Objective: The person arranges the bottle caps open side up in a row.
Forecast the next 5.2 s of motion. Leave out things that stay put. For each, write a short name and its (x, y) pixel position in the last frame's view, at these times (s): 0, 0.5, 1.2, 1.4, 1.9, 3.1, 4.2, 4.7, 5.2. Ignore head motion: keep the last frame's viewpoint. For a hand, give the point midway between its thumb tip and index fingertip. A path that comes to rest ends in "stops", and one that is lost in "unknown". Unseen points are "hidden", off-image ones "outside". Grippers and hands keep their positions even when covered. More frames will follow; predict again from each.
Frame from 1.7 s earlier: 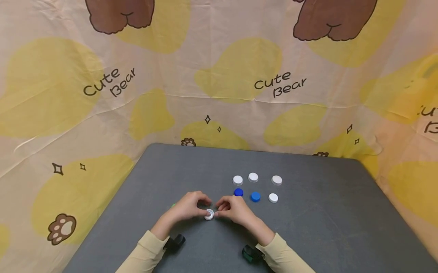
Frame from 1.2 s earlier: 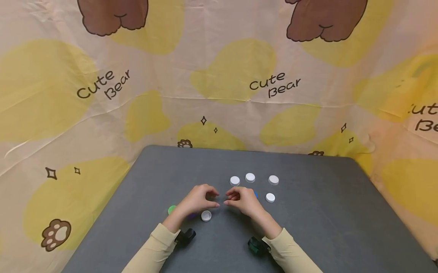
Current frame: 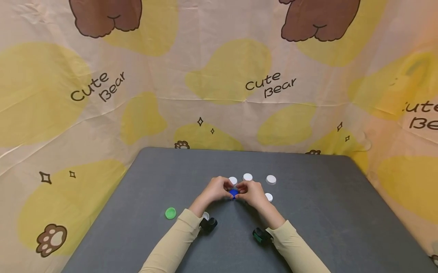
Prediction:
dark blue bottle cap: (233, 193) (233, 193) (233, 194) (233, 194) (234, 191) (234, 195) (234, 203) stops
left hand: (231, 193) (232, 195) (231, 195) (231, 195) (232, 193) (232, 196) (231, 203) stops
right hand: (234, 192) (233, 194) (232, 195) (232, 195) (233, 193) (232, 196) (233, 203) stops

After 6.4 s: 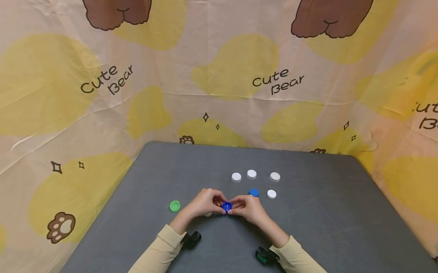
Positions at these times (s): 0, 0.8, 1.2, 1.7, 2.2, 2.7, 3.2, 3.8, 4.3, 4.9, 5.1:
left hand: (224, 209) (222, 214) (221, 214) (222, 207) (224, 186) (228, 177) (231, 177) stops
right hand: (226, 208) (225, 213) (224, 214) (226, 209) (235, 186) (238, 180) stops

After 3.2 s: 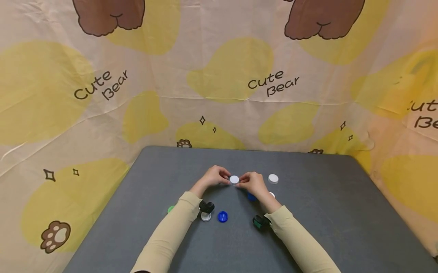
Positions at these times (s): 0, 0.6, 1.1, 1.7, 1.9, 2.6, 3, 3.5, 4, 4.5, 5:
white bottle cap with clear rim: (234, 180) (234, 180) (234, 180) (234, 179) (234, 179) (234, 185) (235, 190) (236, 196) (236, 202) stops
left hand: (228, 180) (230, 181) (229, 182) (230, 181) (231, 181) (231, 187) (231, 192) (232, 198) (232, 204) stops
right hand: (235, 183) (235, 183) (234, 184) (234, 183) (234, 183) (234, 188) (235, 193) (236, 199) (236, 205) stops

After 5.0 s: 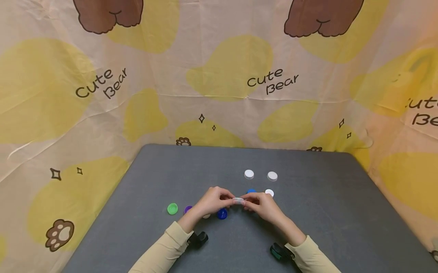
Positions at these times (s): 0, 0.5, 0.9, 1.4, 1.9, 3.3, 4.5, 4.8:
white bottle cap with clear rim: (238, 201) (238, 203) (238, 202) (239, 202) (239, 204) (240, 211) stops
left hand: (234, 203) (234, 203) (235, 202) (237, 204) (236, 206) (237, 213) stops
right hand: (238, 203) (239, 203) (240, 203) (241, 202) (241, 206) (241, 213) stops

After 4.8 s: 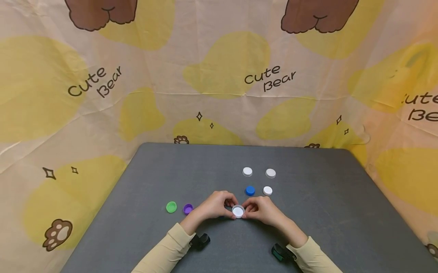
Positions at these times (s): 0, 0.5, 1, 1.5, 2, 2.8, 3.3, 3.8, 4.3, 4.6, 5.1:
left hand: (234, 212) (234, 211) (233, 201) (240, 192) (244, 189) (245, 192) stops

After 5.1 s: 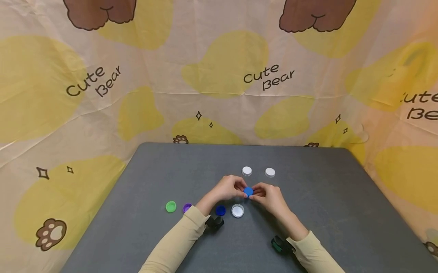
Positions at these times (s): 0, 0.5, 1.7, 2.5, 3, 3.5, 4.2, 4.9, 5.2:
light blue bottle cap: (248, 191) (250, 195) (255, 200) (255, 199) (255, 199) (254, 200) (254, 204) (256, 209) (257, 209)
left hand: (245, 193) (246, 197) (251, 201) (253, 200) (253, 201) (252, 202) (252, 206) (254, 210) (254, 211)
right hand: (248, 194) (250, 198) (253, 202) (255, 199) (255, 199) (253, 202) (254, 207) (256, 212) (256, 213)

